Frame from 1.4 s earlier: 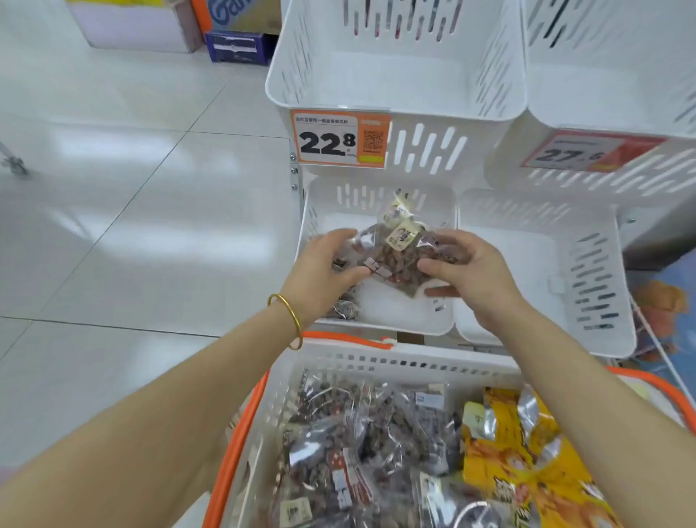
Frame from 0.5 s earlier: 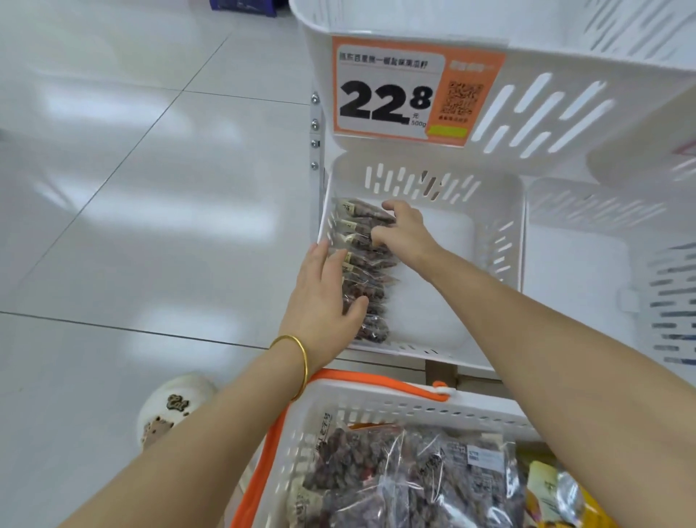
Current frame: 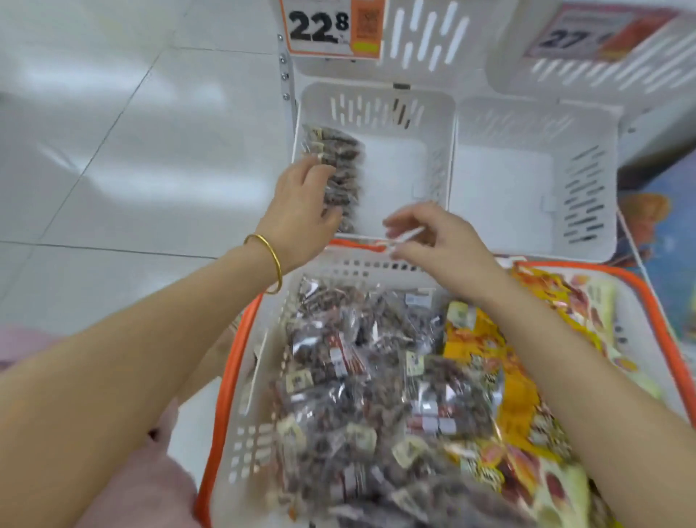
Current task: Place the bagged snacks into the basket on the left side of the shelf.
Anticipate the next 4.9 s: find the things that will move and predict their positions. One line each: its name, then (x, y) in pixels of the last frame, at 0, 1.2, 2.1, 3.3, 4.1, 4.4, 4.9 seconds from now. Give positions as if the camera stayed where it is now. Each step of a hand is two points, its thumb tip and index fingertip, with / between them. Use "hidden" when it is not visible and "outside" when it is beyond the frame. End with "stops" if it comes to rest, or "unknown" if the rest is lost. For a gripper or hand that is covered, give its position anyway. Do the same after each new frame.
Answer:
clear bag of dark snacks: (400, 316) (427, 276) (411, 268) (404, 171) (358, 123) (360, 128) (341, 126)
clear bag of dark snacks: (324, 354) (347, 352) (384, 268) (392, 165) (361, 112) (363, 118) (342, 114)
left hand: (336, 203)/(328, 161) (341, 370)/(333, 318) (370, 236)/(370, 245) (386, 194)/(372, 136) (337, 147)/(327, 111) (333, 148)/(307, 97) (329, 147)/(308, 103)
right hand: (397, 246)/(383, 222) (462, 278)/(470, 285) (439, 268)/(443, 276) (408, 188)/(417, 149) (357, 134)/(374, 110) (364, 133)/(389, 115) (369, 94)/(378, 104)

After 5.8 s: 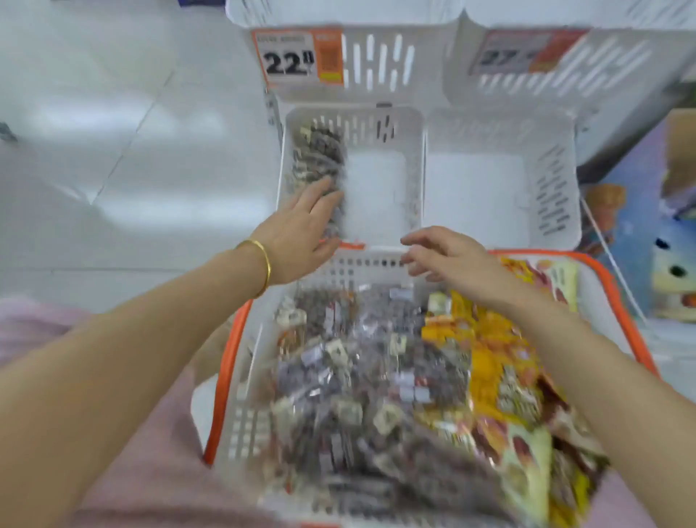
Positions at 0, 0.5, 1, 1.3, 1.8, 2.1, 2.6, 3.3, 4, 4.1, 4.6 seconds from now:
clear bag of dark snacks: (422, 370) (416, 369) (401, 346) (432, 284) (410, 252) (412, 260) (453, 270) (409, 246) (374, 163) (370, 167) (359, 229)
clear bag of dark snacks: hidden (356, 372) (337, 374) (354, 327) (359, 273) (364, 270) (354, 231) (377, 231) (372, 158) (371, 161) (362, 220)
left hand: (341, 233)/(340, 187) (377, 394)/(360, 374) (349, 372)/(346, 380) (343, 283)/(335, 291) (329, 215)/(334, 226) (353, 197)/(372, 230) (334, 187)/(344, 205) (395, 229)/(402, 217) (363, 178)/(353, 149) (361, 182)/(353, 153) (318, 213)/(330, 195)
right hand: (406, 250)/(396, 243) (413, 381)/(406, 315) (403, 330)/(412, 308) (444, 267)/(466, 242) (433, 267)/(434, 248) (434, 263)/(441, 251) (454, 263)/(460, 218) (402, 228)/(407, 166) (380, 192)/(378, 136) (369, 187)/(370, 146) (366, 229)/(361, 211)

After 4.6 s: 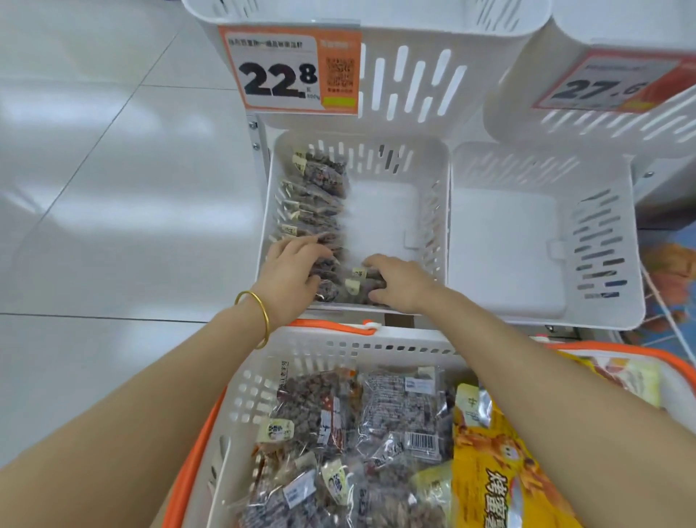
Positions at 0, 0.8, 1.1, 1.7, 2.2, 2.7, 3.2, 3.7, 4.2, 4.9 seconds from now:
clear bag of dark snacks: (364, 287) (368, 292) (378, 293) stops
clear bag of dark snacks: (368, 275) (371, 278) (382, 277) stops
clear bag of dark snacks: (401, 414) (401, 414) (401, 414) (388, 414) (403, 407) (388, 429) (426, 438) (406, 222) (373, 259) (369, 261)
clear bag of dark snacks: (310, 409) (310, 409) (310, 409) (320, 419) (343, 417) (365, 417) (411, 423) (404, 211) (368, 243) (373, 244)
left hand: (312, 271)/(329, 247) (306, 267)/(326, 248) (282, 377)/(305, 357) (321, 419)/(288, 412) (348, 356)/(363, 372) (416, 431)/(396, 371) (450, 468)/(407, 367) (348, 275)/(323, 218) (336, 274)/(324, 241) (330, 345)/(337, 312)
right hand: (373, 289)/(366, 262) (384, 281)/(373, 258) (411, 384)/(393, 373) (406, 405)/(422, 415) (421, 476)/(426, 513) (464, 474)/(386, 430) (423, 434)/(439, 355) (411, 240)/(417, 187) (388, 257)/(375, 227) (456, 388)/(421, 368)

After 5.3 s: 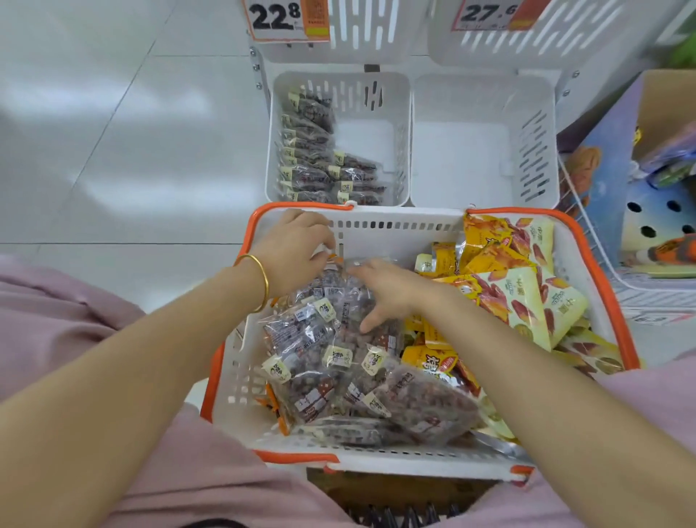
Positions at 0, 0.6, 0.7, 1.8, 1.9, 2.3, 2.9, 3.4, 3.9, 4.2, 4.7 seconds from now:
clear bag of dark snacks: (359, 324) (377, 286) (378, 279) (414, 221) (441, 192) (386, 205) (366, 125) (355, 152) (354, 148) stops
clear bag of dark snacks: (326, 285) (366, 256) (367, 251) (353, 208) (346, 200) (365, 206) (358, 111) (351, 138) (352, 135) stops
clear bag of dark snacks: (374, 280) (374, 280) (374, 280) (374, 280) (374, 280) (374, 280) (374, 280) (374, 280) (374, 280) (374, 280) (360, 276)
left hand: (325, 245)/(335, 239) (375, 231)/(370, 231) (374, 234)/(369, 228) (339, 180)/(339, 193) (328, 173)/(335, 183) (363, 173)/(368, 186) (353, 137)/(334, 96) (325, 163)/(319, 138) (315, 160)/(319, 142) (319, 182)/(331, 167) (330, 275)/(318, 259)
right hand: (356, 329)/(346, 266) (395, 261)/(399, 253) (393, 250)/(398, 239) (443, 216)/(457, 214) (465, 202)/(481, 204) (414, 212)/(423, 213) (378, 122)/(372, 92) (370, 149)/(363, 137) (364, 144)/(362, 123) (385, 233)/(361, 226) (371, 288)/(369, 270)

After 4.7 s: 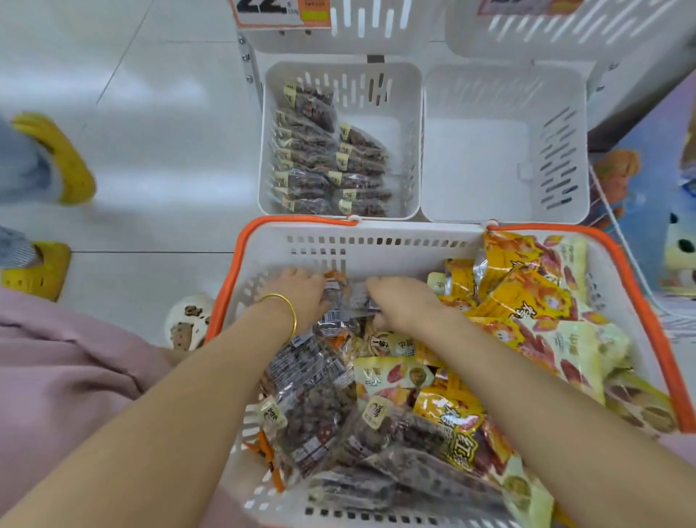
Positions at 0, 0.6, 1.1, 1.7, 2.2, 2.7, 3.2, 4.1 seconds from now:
clear bag of dark snacks: (364, 297) (387, 272) (419, 249) (403, 226) (407, 228) (412, 238) (419, 208) (386, 178)
clear bag of dark snacks: (326, 305) (342, 304) (356, 276) (362, 237) (348, 225) (350, 225) (368, 215) (367, 176)
left hand: (330, 298)/(317, 277) (342, 320)/(307, 281) (351, 258)/(359, 244) (369, 174)/(376, 204) (343, 172)/(359, 200) (339, 184)/(364, 195) (384, 186)/(383, 201) (374, 194)/(379, 141)
right hand: (377, 313)/(374, 291) (409, 267)/(405, 268) (451, 240)/(432, 238) (431, 225)/(404, 215) (440, 222)/(409, 221) (438, 239)/(431, 222) (452, 179)/(457, 184) (408, 197)/(392, 126)

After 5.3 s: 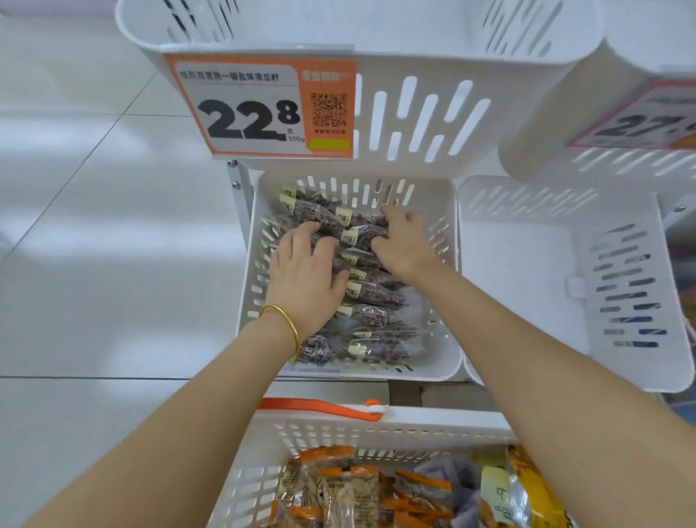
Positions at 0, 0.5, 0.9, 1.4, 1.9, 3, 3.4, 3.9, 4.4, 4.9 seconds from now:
clear bag of dark snacks: outside outside outside outside outside outside outside (430, 250) (395, 220) (472, 278)
clear bag of dark snacks: outside outside outside outside outside outside outside (424, 242) (385, 209) (400, 208)
left hand: (343, 266)/(330, 239) (355, 374)/(357, 338) outside outside (373, 515)/outside (416, 489)/(438, 466) outside/(464, 421) (368, 269)/(344, 219) (347, 254)/(344, 210) (396, 241)/(405, 194)
right hand: (382, 240)/(380, 204) (496, 453)/(453, 400) outside outside outside outside (504, 456)/(532, 404) (435, 260)/(439, 218) (412, 263)/(409, 206) (465, 263)/(491, 252)

